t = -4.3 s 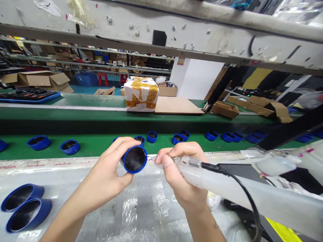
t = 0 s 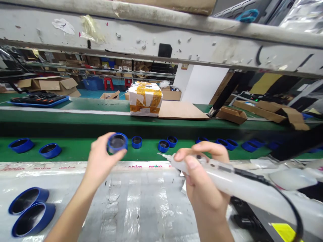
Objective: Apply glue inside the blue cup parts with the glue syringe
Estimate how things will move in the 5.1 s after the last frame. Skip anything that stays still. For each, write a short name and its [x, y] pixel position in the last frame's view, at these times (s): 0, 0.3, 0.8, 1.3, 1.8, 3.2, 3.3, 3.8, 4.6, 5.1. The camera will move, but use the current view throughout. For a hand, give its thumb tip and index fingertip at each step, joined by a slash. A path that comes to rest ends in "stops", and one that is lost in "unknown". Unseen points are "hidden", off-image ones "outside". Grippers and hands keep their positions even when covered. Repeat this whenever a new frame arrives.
glue syringe: [242, 188] [236, 168] [238, 173] [239, 199] [243, 197] [240, 210] [238, 209] [234, 208] [240, 208] [250, 203]
blue cup part: [118, 143] [84, 150] [40, 151] stops
blue cup part: [115, 150] [115, 150] [120, 146] [153, 168] [154, 172] [136, 171] [133, 171] [129, 171] [145, 176] [154, 182]
left hand: [121, 149]/[114, 136] [89, 147]/[80, 140] [122, 152]/[118, 151] [144, 182]/[155, 159] [146, 185]/[157, 161] [135, 180]/[147, 154] [135, 178]/[147, 153] [136, 177]/[145, 152] [147, 186]/[154, 160] [147, 195]/[161, 173]
right hand: [183, 154]/[193, 150] [192, 144]/[199, 145] [178, 150]/[182, 150] [164, 165]/[176, 164] [166, 166]/[177, 165] [162, 173]/[169, 178] [162, 172]/[169, 177] [157, 178]/[164, 183] [153, 181]/[162, 184] [159, 175]/[170, 176]

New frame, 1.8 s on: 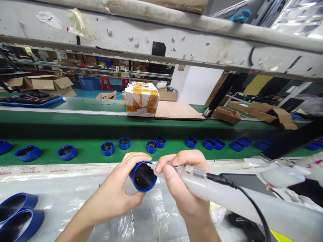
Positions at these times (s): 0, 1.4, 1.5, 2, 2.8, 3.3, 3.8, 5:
glue syringe: [237, 200] [234, 213] [232, 212] [228, 211] [235, 212] [244, 206] [248, 202] [238, 171]
blue cup part: [144, 176] [132, 172] [130, 171] [127, 171] [138, 179] [146, 185] [148, 187] [91, 151]
left hand: [141, 187]/[152, 162] [130, 182]/[142, 155] [130, 180]/[142, 155] [130, 180]/[140, 154] [142, 189]/[150, 162] [142, 197]/[156, 175] [147, 196]/[158, 172] [96, 151]/[89, 146]
right hand: [160, 167]/[172, 167] [157, 176]/[163, 180] [156, 174]/[163, 180] [151, 180]/[158, 186] [147, 184]/[155, 188] [153, 177]/[164, 179] [161, 170]/[173, 174] [187, 147]/[194, 147]

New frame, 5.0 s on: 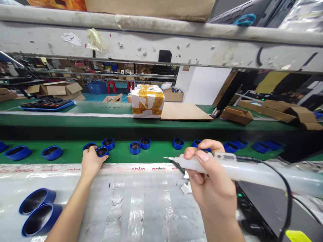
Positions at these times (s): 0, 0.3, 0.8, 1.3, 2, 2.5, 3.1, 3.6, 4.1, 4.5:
glue syringe: [247, 172] [245, 169] [246, 172] [246, 190] [252, 189] [255, 196] [252, 197] [250, 194] [244, 197] [246, 196]
blue cup part: [101, 152] [97, 152] [87, 152] [64, 153] stops
blue cup part: [90, 147] [90, 147] [109, 139] [157, 173] [156, 176] [152, 174] [148, 170] [147, 168] [148, 171] [152, 176]
left hand: [105, 152]/[98, 147] [102, 151]/[93, 152] [117, 144]/[106, 147] [155, 184]/[158, 162] [149, 184]/[158, 162] [146, 180]/[155, 160] [144, 175]/[151, 157] [144, 173]/[149, 156] [145, 177]/[152, 158] [149, 181]/[157, 161]
right hand: [194, 148]/[202, 148] [195, 147]/[200, 150] [189, 153]/[192, 154] [168, 160]/[177, 162] [173, 158]/[184, 162] [171, 162]/[180, 165] [168, 166]/[174, 169] [160, 172]/[169, 174] [156, 179]/[161, 181] [156, 179]/[162, 181]

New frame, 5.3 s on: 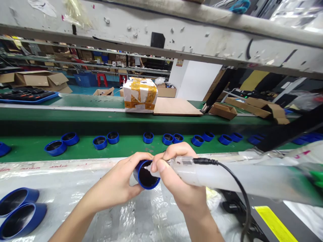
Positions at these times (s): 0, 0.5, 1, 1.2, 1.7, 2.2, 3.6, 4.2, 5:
glue syringe: [235, 177] [240, 174] [239, 169] [237, 163] [232, 158] [237, 171] [244, 186] [234, 181] [229, 180]
blue cup part: [148, 174] [148, 177] [93, 136] [74, 149] [45, 152] stops
blue cup part: [100, 143] [100, 143] [100, 143] [100, 143] [93, 138] [149, 168] [140, 166] [134, 163] [136, 164]
left hand: [143, 182]/[155, 164] [142, 184]/[155, 164] [104, 140]/[91, 130] [84, 146]/[72, 138] [107, 140]/[104, 143] [143, 180]/[152, 155] [134, 175]/[147, 150] [131, 171]/[143, 148] [133, 172]/[145, 149]
right hand: [154, 162]/[164, 163] [161, 156]/[173, 157] [179, 147]/[189, 145] [181, 143]/[191, 142] [177, 142]/[184, 143] [161, 150]/[173, 150] [160, 158]/[169, 158] [155, 162]/[159, 163] [145, 171]/[152, 172]

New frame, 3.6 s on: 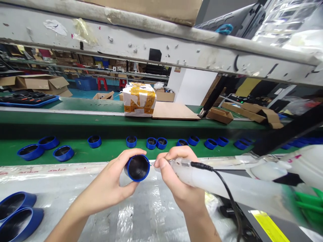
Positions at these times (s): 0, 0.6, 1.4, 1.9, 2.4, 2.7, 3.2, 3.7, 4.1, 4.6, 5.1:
glue syringe: [232, 187] [225, 183] [220, 181] [219, 179] [223, 178] [226, 178] [233, 176] [226, 161] [214, 157] [211, 157] [221, 176]
blue cup part: [138, 167] [134, 165] [135, 166] [141, 173] [145, 177] [146, 178] [145, 179] [90, 148] [82, 149] stops
blue cup part: [131, 141] [131, 141] [131, 141] [131, 141] [131, 141] [131, 141] [131, 141] [131, 141] [111, 142] [126, 151] [138, 165]
left hand: [133, 178]/[145, 154] [129, 175]/[142, 152] [131, 175]/[144, 153] [138, 183]/[149, 159] [136, 189]/[155, 164] [139, 188]/[155, 163] [138, 189]/[154, 164] [95, 147]/[88, 140] [115, 148]/[114, 142] [129, 158]/[127, 153] [143, 178]/[147, 157]
right hand: [157, 161]/[165, 161] [152, 165]/[156, 166] [143, 174]/[149, 175] [143, 174]/[147, 176] [145, 171]/[153, 171] [150, 165]/[159, 164] [158, 158]/[169, 158] [175, 143]/[178, 143] [165, 146]/[167, 148] [161, 149]/[165, 150] [157, 157]/[165, 156]

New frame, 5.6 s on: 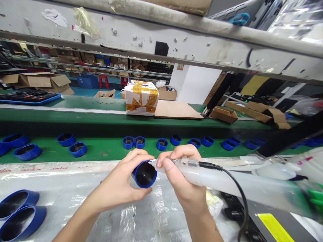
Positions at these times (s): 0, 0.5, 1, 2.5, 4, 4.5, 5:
glue syringe: [235, 184] [234, 181] [234, 184] [219, 181] [233, 183] [231, 190] [223, 180]
blue cup part: [145, 174] [144, 173] [140, 169] [141, 171] [146, 178] stops
left hand: [146, 185]/[156, 165] [145, 183]/[155, 163] [142, 177]/[150, 158] [142, 182]/[151, 159] [146, 191]/[158, 173] [148, 193]/[157, 175] [145, 192]/[154, 175]
right hand: [163, 158]/[172, 159] [161, 157]/[171, 160] [160, 161]/[167, 162] [146, 175]/[150, 175] [159, 161]/[170, 162] [151, 168]/[158, 168] [149, 170]/[157, 169]

